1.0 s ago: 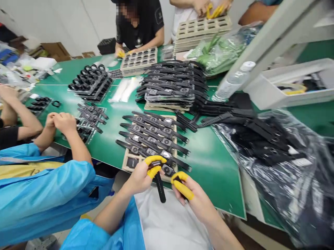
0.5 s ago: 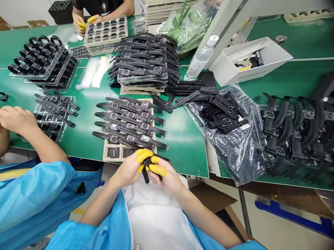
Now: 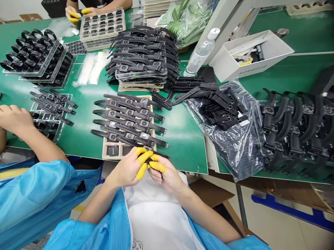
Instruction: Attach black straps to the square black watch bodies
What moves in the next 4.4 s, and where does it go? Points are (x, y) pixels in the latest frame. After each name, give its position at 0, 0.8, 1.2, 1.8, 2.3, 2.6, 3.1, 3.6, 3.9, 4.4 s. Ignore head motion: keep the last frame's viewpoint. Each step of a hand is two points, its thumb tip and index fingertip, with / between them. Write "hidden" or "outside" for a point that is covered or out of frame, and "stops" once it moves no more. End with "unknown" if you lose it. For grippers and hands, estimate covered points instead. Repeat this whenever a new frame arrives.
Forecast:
square black watch body: (147, 159) (130, 158) (129, 150) stops
square black watch body: (113, 151) (113, 151) (113, 151) (113, 150) (106, 151) (145, 153) (144, 157) (146, 157) (145, 159) (138, 157)
black watch strap: (153, 165) (147, 164) (144, 155) (143, 155) (143, 155) hidden hidden hidden hidden hidden
black watch strap: hidden hidden hidden (193, 92) (209, 125) (151, 163) (151, 165) (153, 168) (153, 168) (157, 175)
left hand: (145, 166)/(154, 153) (120, 159)/(131, 153) (111, 147)/(118, 146) (107, 156)/(108, 158) (109, 153)/(112, 149) (143, 156)/(151, 147) (140, 159)/(151, 149) (144, 162)/(153, 150) (142, 163)/(152, 152) (136, 159)/(137, 153)
right hand: (150, 162)/(150, 165) (146, 167)/(146, 167) (148, 158)/(147, 158) (190, 92)/(199, 87) (217, 105)/(206, 113) (149, 159)/(147, 162) (147, 160)/(147, 164) (149, 158)/(150, 162) (148, 159)/(148, 164) (148, 162)/(146, 168)

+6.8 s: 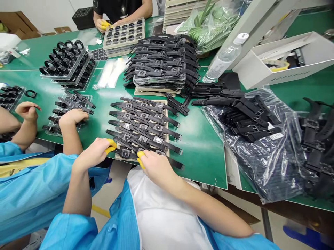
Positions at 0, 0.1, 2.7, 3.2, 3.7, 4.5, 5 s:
beige tray of strapped watches: (143, 130) (143, 130) hidden outside outside stops
square black watch body: hidden hidden (164, 102) (164, 102) (164, 102) (161, 105) (164, 110)
black watch strap: hidden hidden hidden hidden hidden (274, 136) (206, 154)
left hand: (109, 148)/(116, 148) (112, 144)/(115, 145) (158, 160)/(164, 151) (159, 171)/(155, 176) (145, 163)/(144, 171) (156, 111)/(159, 108) (163, 116)/(162, 114)

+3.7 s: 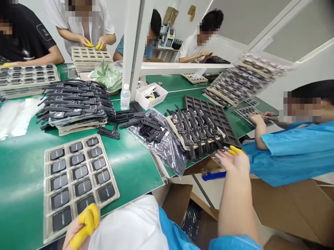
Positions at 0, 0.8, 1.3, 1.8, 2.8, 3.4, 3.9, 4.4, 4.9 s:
square black watch body: (92, 142) (92, 143) (94, 149) (105, 201) (100, 203) (68, 200) (108, 206) (108, 205) (110, 208)
black watch strap: hidden (165, 140) (133, 176) (114, 209) (118, 210) (86, 205) (112, 221) (111, 212) (113, 212)
left hand: (85, 225)/(89, 236) (91, 149)/(94, 145) (98, 153)/(98, 151) (105, 205)/(114, 189) (108, 208)/(109, 194) (79, 196)/(77, 188) (103, 213)/(116, 192) (109, 214)/(116, 193) (109, 219)/(117, 200)

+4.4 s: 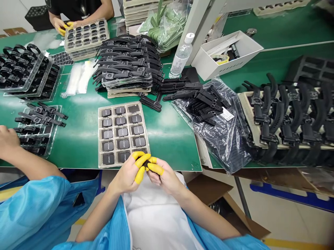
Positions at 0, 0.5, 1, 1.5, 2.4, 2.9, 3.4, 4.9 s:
square black watch body: (146, 163) (145, 166) (138, 161) (132, 108) stops
square black watch body: (120, 110) (120, 110) (120, 110) (119, 110) (118, 110) (137, 158) (142, 164) (120, 152)
black watch strap: (149, 169) (149, 170) (150, 164) (141, 109) (145, 112) stops
black watch strap: hidden hidden hidden hidden (165, 118) (152, 169) (151, 175) (133, 166)
left hand: (143, 169)/(151, 157) (142, 173)/(151, 163) (132, 164)/(141, 155) (120, 104)/(124, 104) (120, 112)/(119, 112) (138, 161)/(142, 154) (140, 166)/(149, 158) (124, 155)/(123, 148)
right hand: (148, 164)/(149, 168) (147, 167)/(148, 171) (148, 170)/(151, 170) (147, 108)/(145, 108) (165, 119)/(167, 121) (150, 165)/(150, 166) (146, 168)/(145, 171) (149, 165)/(151, 165)

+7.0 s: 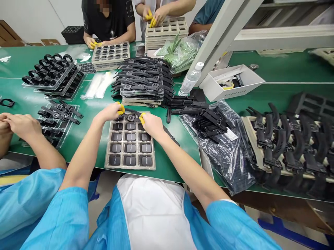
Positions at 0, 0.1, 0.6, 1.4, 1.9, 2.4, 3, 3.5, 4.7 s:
square black watch body: (119, 117) (119, 117) (117, 117) (151, 164) (153, 165) (152, 168) (150, 166) (128, 151) (152, 167)
black watch strap: (172, 137) (172, 137) (167, 132) (158, 178) (161, 179) (160, 180) (160, 180) (143, 165) (150, 176)
left hand: (121, 113)/(123, 113) (120, 112)/(123, 111) (118, 120)/(119, 120) (147, 166)/(160, 160) (149, 168)/(160, 161) (147, 172)/(155, 165) (148, 172)/(155, 160) (129, 152)/(123, 150) (144, 169)/(157, 162)
right hand: (143, 119)/(142, 119) (143, 118)/(142, 118) (168, 135)/(170, 134) (153, 169)/(155, 177) (157, 167)/(158, 174) (155, 167)/(156, 176) (156, 168)/(154, 175) (151, 175)/(152, 181) (154, 170)/(154, 174)

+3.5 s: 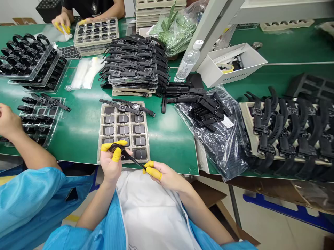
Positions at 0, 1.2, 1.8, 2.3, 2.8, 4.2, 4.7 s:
square black watch body: (117, 148) (144, 162) (145, 164) (128, 154) (108, 108) stops
square black watch body: (138, 118) (138, 118) (138, 118) (138, 118) hidden (137, 114) (136, 129)
black watch strap: (135, 160) (143, 171) (149, 170) (143, 158) (118, 110) (118, 113) (118, 113)
black watch strap: hidden hidden hidden hidden hidden (162, 122) (166, 130)
left hand: (118, 148)/(113, 146) (137, 164)/(150, 156) (142, 168)/(151, 158) (118, 152)/(129, 149) (101, 105)/(102, 106) (136, 120)/(137, 122) (136, 129)/(135, 129)
right hand: (145, 169)/(146, 175) (146, 165)/(147, 168) (145, 163)/(147, 166) (147, 163)/(144, 163) (120, 110)/(120, 109) (156, 125)/(158, 120) (167, 132)/(165, 124)

